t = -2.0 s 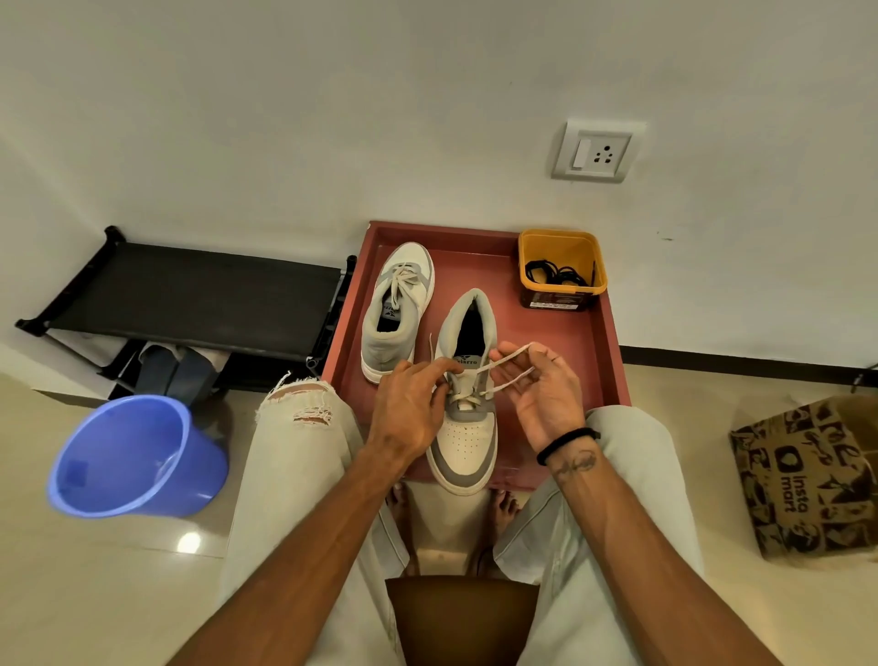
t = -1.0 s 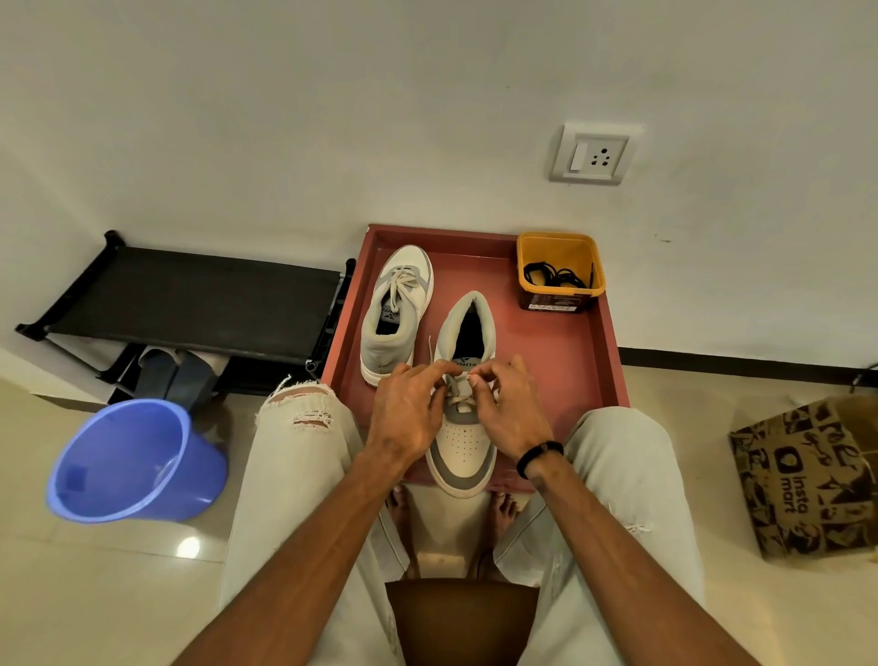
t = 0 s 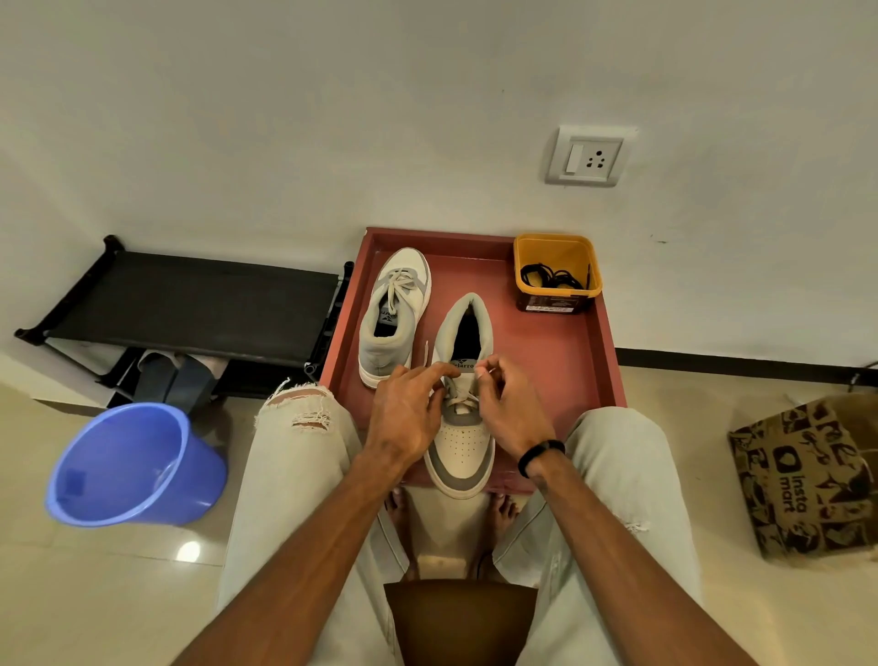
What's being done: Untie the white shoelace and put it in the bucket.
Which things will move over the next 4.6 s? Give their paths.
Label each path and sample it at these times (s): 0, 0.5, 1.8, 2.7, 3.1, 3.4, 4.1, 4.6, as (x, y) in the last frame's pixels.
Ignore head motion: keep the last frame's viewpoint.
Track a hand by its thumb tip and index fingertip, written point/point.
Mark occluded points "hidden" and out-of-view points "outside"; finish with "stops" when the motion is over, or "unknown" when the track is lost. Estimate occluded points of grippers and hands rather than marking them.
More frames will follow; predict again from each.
white shoelace: (466, 387) (457, 393) (476, 399) (457, 396) (458, 398) (441, 394) (461, 395) (460, 392)
left hand: (440, 391)/(454, 369) (439, 392)/(454, 369) (472, 403)/(464, 392) (449, 376)/(451, 390) (460, 392)/(451, 406) (414, 371)/(417, 379) (450, 381)/(451, 373) (448, 379)/(450, 360)
right hand: (482, 368)/(476, 373) (469, 397)/(461, 395) (495, 380)/(498, 349) (459, 416)/(465, 369) stops

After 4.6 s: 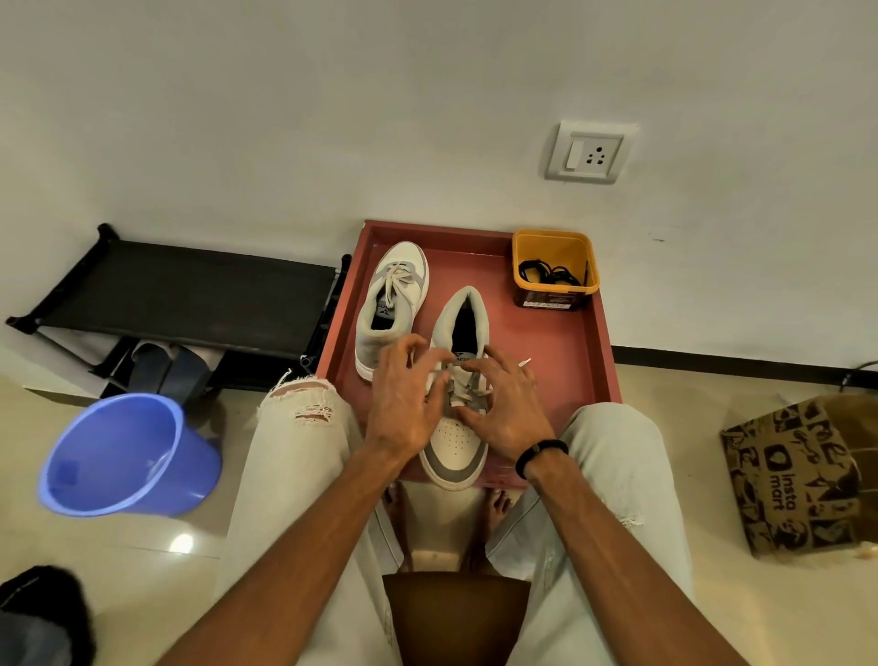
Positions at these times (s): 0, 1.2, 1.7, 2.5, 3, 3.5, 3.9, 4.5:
white shoelace: (457, 386) (460, 388) (445, 388) (449, 386) (436, 388) (455, 388) (457, 389) (449, 388)
left hand: (445, 373)/(447, 354) (452, 391)/(453, 376) (419, 365)/(416, 356) (433, 366)/(424, 368) (399, 349)/(390, 347) (448, 388)/(455, 371) (448, 384)/(452, 374) (438, 392)/(452, 370)
right hand: (453, 407)/(462, 365) (453, 407)/(461, 364) (451, 410)/(462, 366) (454, 409)/(463, 366) (452, 410)/(463, 365) (465, 395)/(458, 383) (470, 391)/(466, 393) (457, 394)/(455, 379)

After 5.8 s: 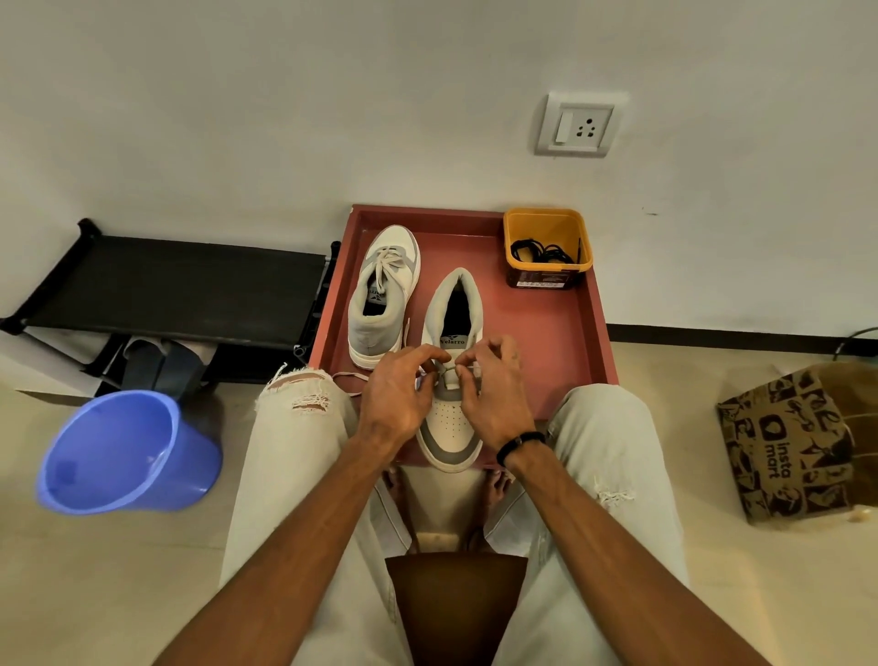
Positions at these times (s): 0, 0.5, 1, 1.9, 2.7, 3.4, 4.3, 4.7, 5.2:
right hand: (466, 371)/(462, 366) (494, 342)/(492, 344) (467, 360)/(465, 358) (479, 348)/(474, 348) (477, 356)/(471, 357) (463, 379)/(458, 379) (493, 340)/(488, 342) (466, 354)/(461, 360) (472, 350)/(463, 354)

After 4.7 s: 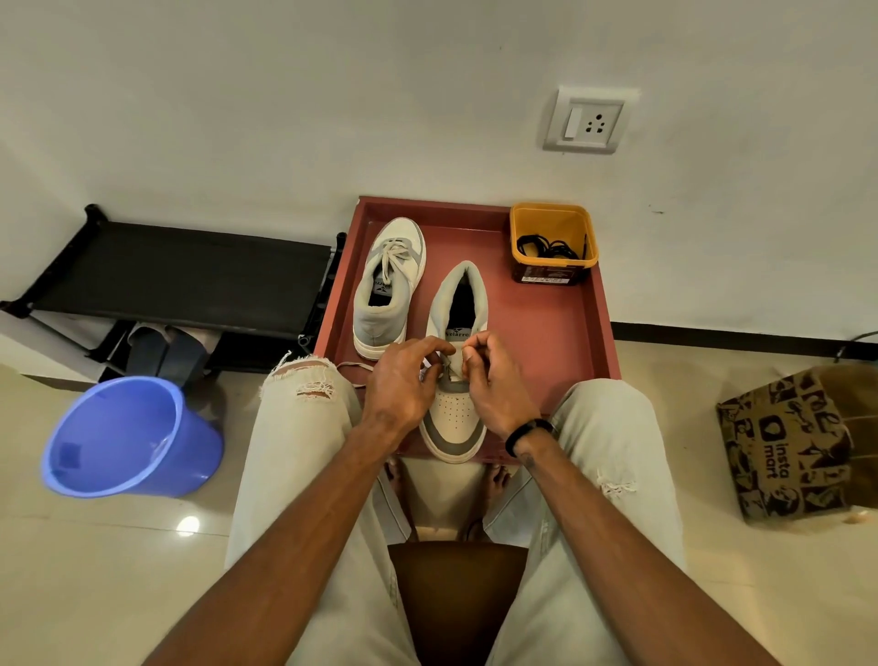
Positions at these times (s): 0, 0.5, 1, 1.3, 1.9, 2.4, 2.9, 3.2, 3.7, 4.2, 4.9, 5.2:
white shoelace: (457, 368) (459, 369) (468, 382) (470, 376) (466, 374) (461, 373) (460, 371) (446, 365) (461, 369) (443, 364) (461, 371) (448, 365)
left hand: (438, 367)/(452, 348) (437, 369)/(453, 349) (451, 361)/(455, 346) (457, 372)/(460, 362) (457, 370)/(460, 372) (461, 369)/(450, 379) (460, 373)/(458, 362) (427, 342)/(427, 344) (452, 372)/(452, 355) (425, 342)/(418, 329) (446, 373)/(453, 356) (434, 351)/(433, 344)
right hand: (471, 347)/(465, 353) (476, 343)/(467, 347) (498, 343)/(492, 340) (502, 340)/(502, 319) (462, 394)/(455, 346) stops

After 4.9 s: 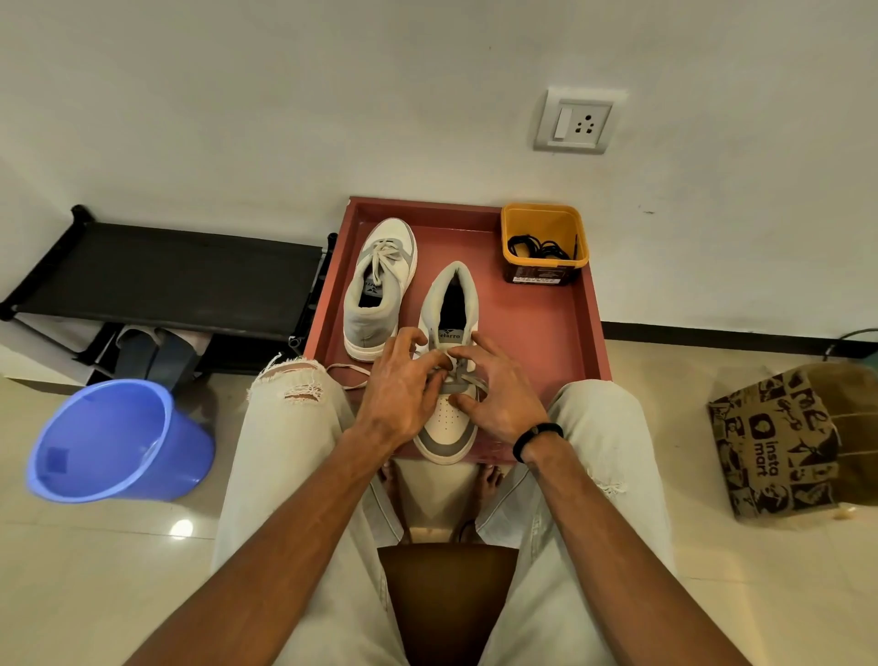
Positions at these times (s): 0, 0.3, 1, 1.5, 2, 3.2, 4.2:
white shoelace: (451, 371) (438, 366) (442, 365) (450, 371) (436, 363) (442, 368) (430, 377)
left hand: (437, 373)/(443, 356) (424, 351)/(423, 344) (438, 367)/(439, 346) (442, 373)/(442, 363) (412, 346)/(410, 341) (429, 349)/(417, 356) (405, 373)/(414, 368)
right hand: (451, 398)/(450, 345) (451, 399)/(451, 348) (450, 397)/(451, 345) (450, 398)/(456, 342) (451, 399)/(456, 342) (448, 397)/(455, 341) (436, 387)/(433, 368)

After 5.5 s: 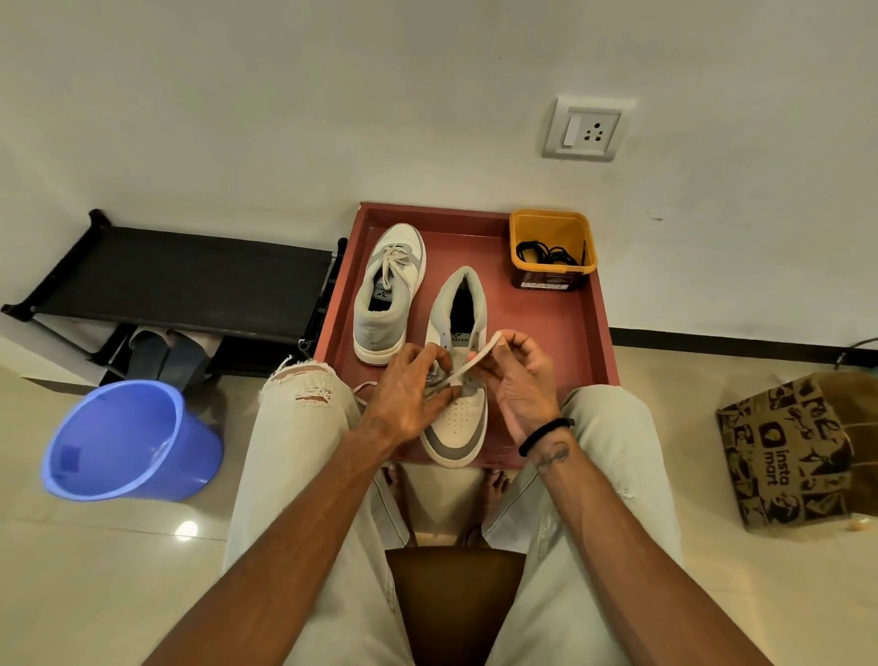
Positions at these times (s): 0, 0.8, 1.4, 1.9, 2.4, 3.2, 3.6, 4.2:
white shoelace: (464, 367) (454, 380) (468, 377) (502, 359) (471, 383) (483, 383) (496, 384) (479, 390)
right hand: (494, 342)/(493, 339) (465, 380)/(463, 375) (497, 372)/(493, 382) (529, 335)/(522, 335) (473, 377)/(475, 384) (498, 350)/(493, 353) (518, 336)/(517, 343) (483, 386)/(482, 390)

